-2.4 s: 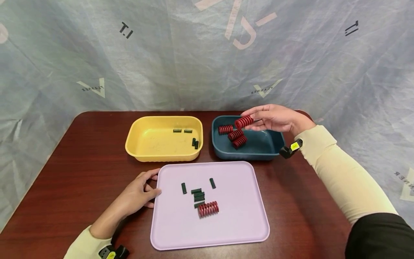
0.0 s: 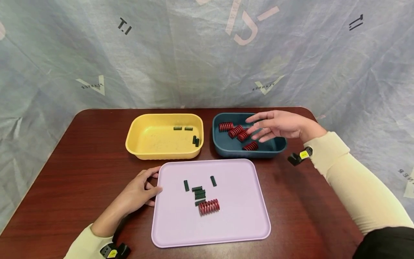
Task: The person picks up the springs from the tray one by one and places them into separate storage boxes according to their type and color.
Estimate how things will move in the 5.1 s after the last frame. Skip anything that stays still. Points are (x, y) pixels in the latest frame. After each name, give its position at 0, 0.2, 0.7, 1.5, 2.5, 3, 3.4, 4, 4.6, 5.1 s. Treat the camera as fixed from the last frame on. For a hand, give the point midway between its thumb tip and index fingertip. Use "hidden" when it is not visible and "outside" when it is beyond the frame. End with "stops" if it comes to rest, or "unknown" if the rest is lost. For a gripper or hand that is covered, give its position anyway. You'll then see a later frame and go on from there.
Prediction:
right hand: (253, 123) (254, 133) (263, 157) (263, 173) (256, 182) stops

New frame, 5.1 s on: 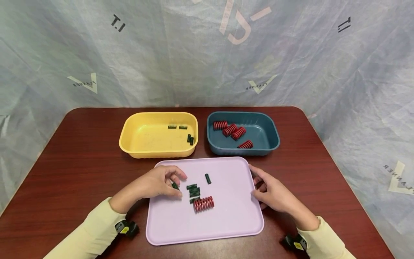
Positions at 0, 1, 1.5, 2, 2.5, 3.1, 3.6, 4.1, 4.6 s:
small dark green spring: (175, 186) (176, 159) (172, 141) (169, 130) (168, 126) (169, 128) stops
left hand: (183, 188) (179, 156) (175, 138) (170, 127) (170, 122) stops

